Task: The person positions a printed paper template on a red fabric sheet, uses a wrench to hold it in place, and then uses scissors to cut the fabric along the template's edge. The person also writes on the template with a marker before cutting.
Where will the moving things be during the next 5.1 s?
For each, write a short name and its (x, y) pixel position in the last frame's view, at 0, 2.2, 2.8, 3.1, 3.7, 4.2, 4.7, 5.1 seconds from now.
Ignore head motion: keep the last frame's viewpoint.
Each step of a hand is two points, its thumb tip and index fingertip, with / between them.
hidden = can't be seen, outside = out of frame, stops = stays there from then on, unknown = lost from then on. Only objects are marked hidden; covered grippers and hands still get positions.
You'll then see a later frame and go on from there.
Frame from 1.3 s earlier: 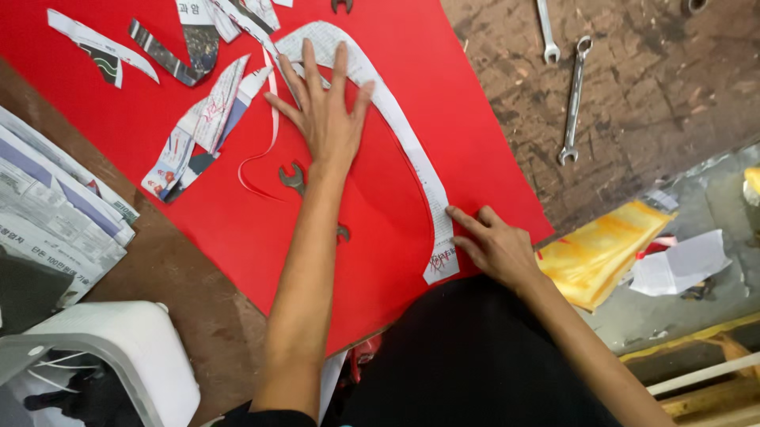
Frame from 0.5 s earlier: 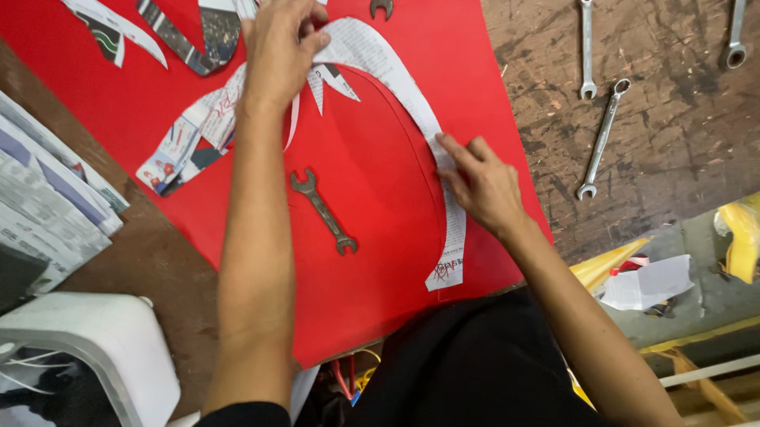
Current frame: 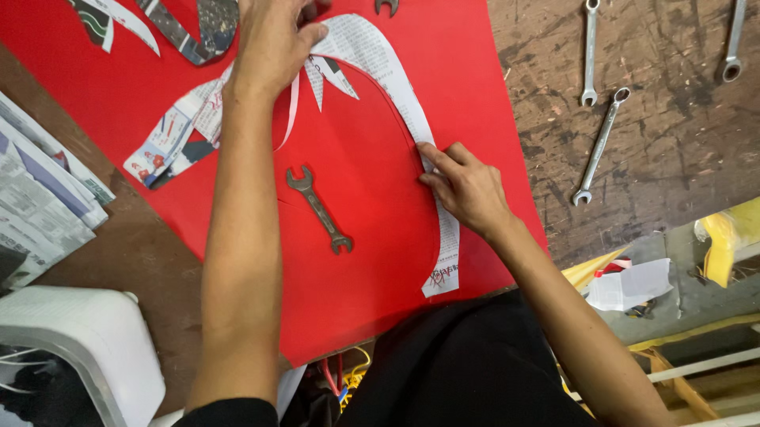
hook-shaped white paper template: (410, 107) (443, 235) (443, 237) (441, 225) (418, 169) (412, 137) (396, 116) (501, 186)
left hand: (324, 26)/(316, 9) (441, 245)/(444, 209) (429, 300)/(445, 247) (428, 298)/(443, 241) (412, 181)/(398, 130) (368, 96)/(340, 23) (373, 167)/(360, 142) (510, 194)/(502, 154)
right hand: (424, 177)/(421, 143) (443, 288)/(448, 255) (484, 284)/(493, 260) (469, 279)/(476, 256) (443, 281)/(447, 249) (452, 270)/(462, 235) (412, 174)/(421, 148) (524, 203)/(514, 184)

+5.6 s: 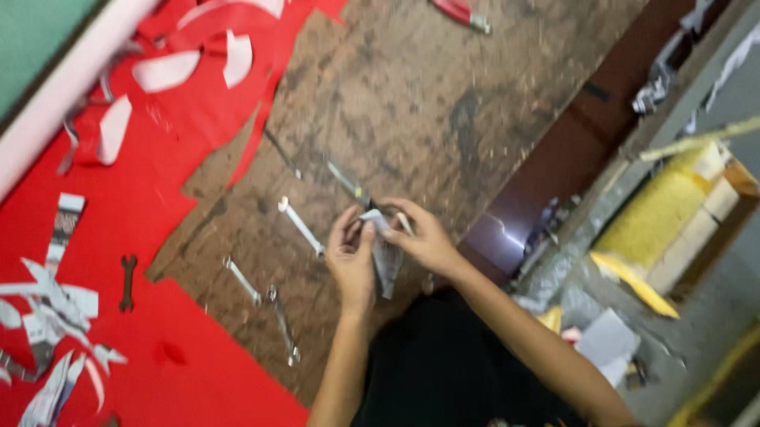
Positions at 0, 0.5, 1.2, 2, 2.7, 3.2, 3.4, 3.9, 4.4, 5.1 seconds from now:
hook-shaped white paper template: (382, 247) (423, 146) (441, 44) outside hidden hidden hidden hidden hidden hidden
thin white stick tool: (405, 223) (441, 142) (447, 17) outside outside (440, 106) (429, 184) (319, 247) (201, 356) (203, 374)
left hand: (373, 227)/(354, 206) (422, 131)/(404, 112) (452, 59)/(422, 43) outside outside (493, 162)/(486, 156) (492, 206)/(484, 202) (457, 365)/(454, 363) (353, 388)/(344, 379) outside
right hand: (384, 236)/(380, 207) (425, 150)/(420, 135) (433, 29)/(431, 34) outside outside (431, 112)/(420, 111) (425, 184)/(409, 179) (317, 256)/(305, 249) (212, 372)/(180, 348) (200, 382)/(194, 377)

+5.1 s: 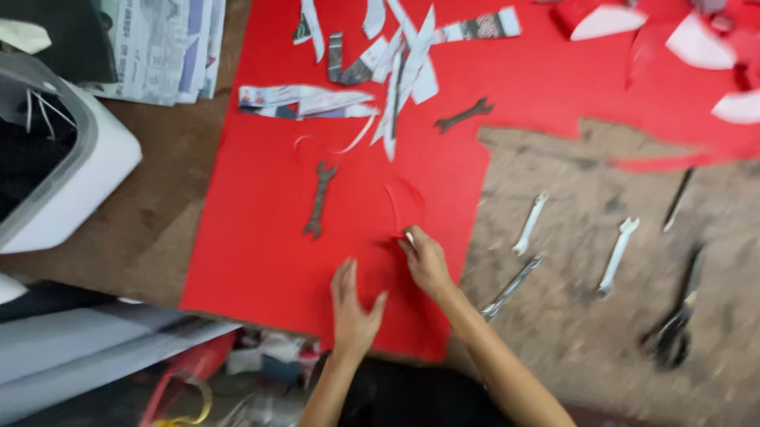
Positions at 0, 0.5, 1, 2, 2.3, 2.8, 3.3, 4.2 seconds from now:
long thin wavy paper template: (418, 65) (418, 65) (418, 65) (418, 65) (430, 66) (439, 70) (438, 61) (429, 214)
dark open-ended wrench: (319, 200) (319, 200) (319, 200) (319, 200) (328, 184) (276, 189) (281, 195) (281, 195)
thin white stick tool: (411, 240) (462, 234) (656, 63) (458, 117) (453, 109) (447, 96) (444, 163) (438, 294)
curved red fabric cutout: (406, 225) (434, 266) (481, 208) (590, 77) stops
left hand: (383, 293)/(352, 259) (385, 301)/(397, 264) (371, 129)/(369, 102) (321, 147)/(295, 121) (340, 198)/(320, 178) (280, 195)/(265, 181) (373, 171)/(375, 149) (391, 211)/(400, 192)
right hand: (402, 240)/(403, 232) (443, 227)/(444, 227) (631, 49)/(654, 43) (453, 122)/(463, 108) (432, 90)/(442, 82) (447, 112)/(453, 102) (443, 91)/(466, 73) (427, 292)/(442, 282)

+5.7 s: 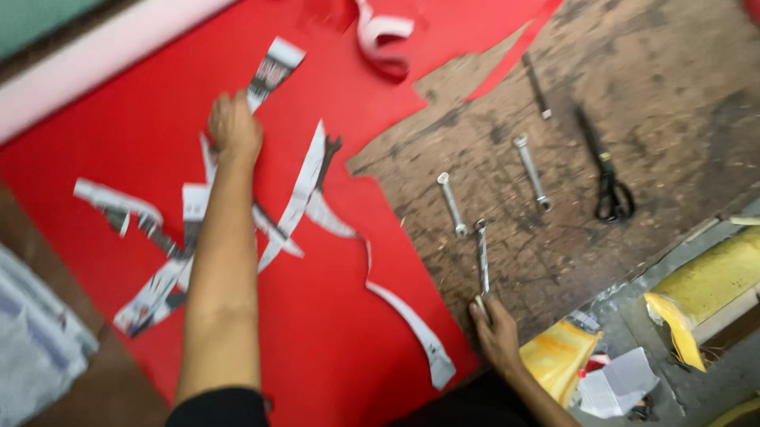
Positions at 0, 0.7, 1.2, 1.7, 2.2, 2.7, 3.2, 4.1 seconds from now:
tapered newspaper template with red markings: (266, 81) (273, 135) (358, 386) (330, 409) (331, 357) (312, 349) (340, 326) (340, 308)
thin white stick tool: (481, 307) (484, 301) (455, 321) (419, 345) (376, 375) (392, 396) (405, 375) (380, 341)
left hand: (250, 110)/(242, 77) (280, 144)/(259, 105) (357, 380)/(322, 322) (325, 418)/(269, 350) (326, 363)/(282, 326) (278, 324)/(227, 303) (269, 301)/(249, 292) (350, 312)/(301, 278)
right hand: (475, 308)/(477, 302) (474, 297)/(476, 295) (374, 348)/(355, 319) (345, 378)/(334, 360) (350, 385)/(352, 379) (365, 407)/(366, 397) (386, 387)/(392, 383) (373, 348)/(373, 332)

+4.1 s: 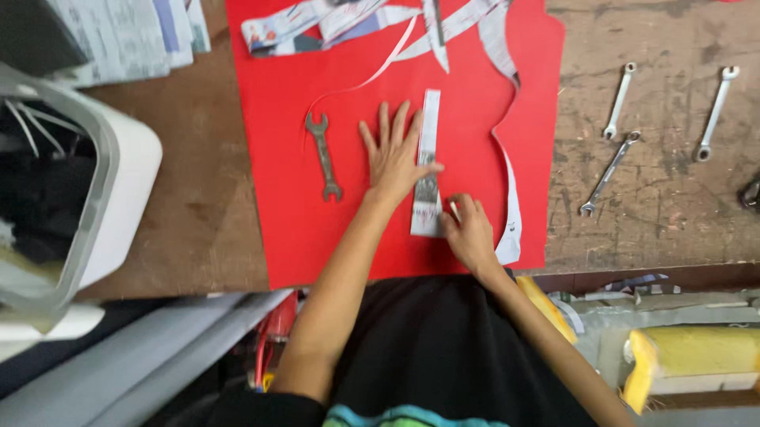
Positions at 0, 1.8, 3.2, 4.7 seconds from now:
tapered newspaper template with red markings: (427, 166) outside hidden hidden
tapered newspaper template with white end: outside outside (348, 220) (360, 149)
thin white stick tool: (455, 211) (440, 154) (428, 216) (458, 267)
left hand: (441, 170)/(418, 110) outside (312, 210)/(319, 163) (342, 54)/(346, 16)
right hand: (445, 214)/(451, 201) (441, 159)/(441, 142) (410, 235)/(414, 233) (449, 270)/(441, 265)

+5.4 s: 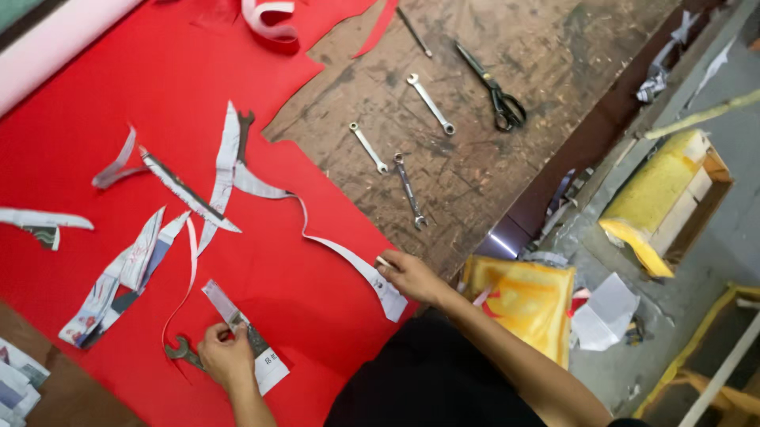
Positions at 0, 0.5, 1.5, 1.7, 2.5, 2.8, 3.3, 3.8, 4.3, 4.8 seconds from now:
tapered newspaper template with white end: (243, 332) (304, 279) (366, 185) (370, 188) (421, 165) stops
black marking pencil: (414, 32) (414, 32) hidden hidden (481, 170) (477, 169) stops
thin white stick tool: (385, 263) (408, 222) (456, 104) (466, 80) stops
left hand: (242, 324)/(226, 327) (300, 285)/(258, 271) (390, 206)/(360, 193) (419, 207)/(377, 191) (456, 205)/(423, 163) stops
right hand: (379, 266)/(380, 267) (406, 230)/(405, 223) unknown

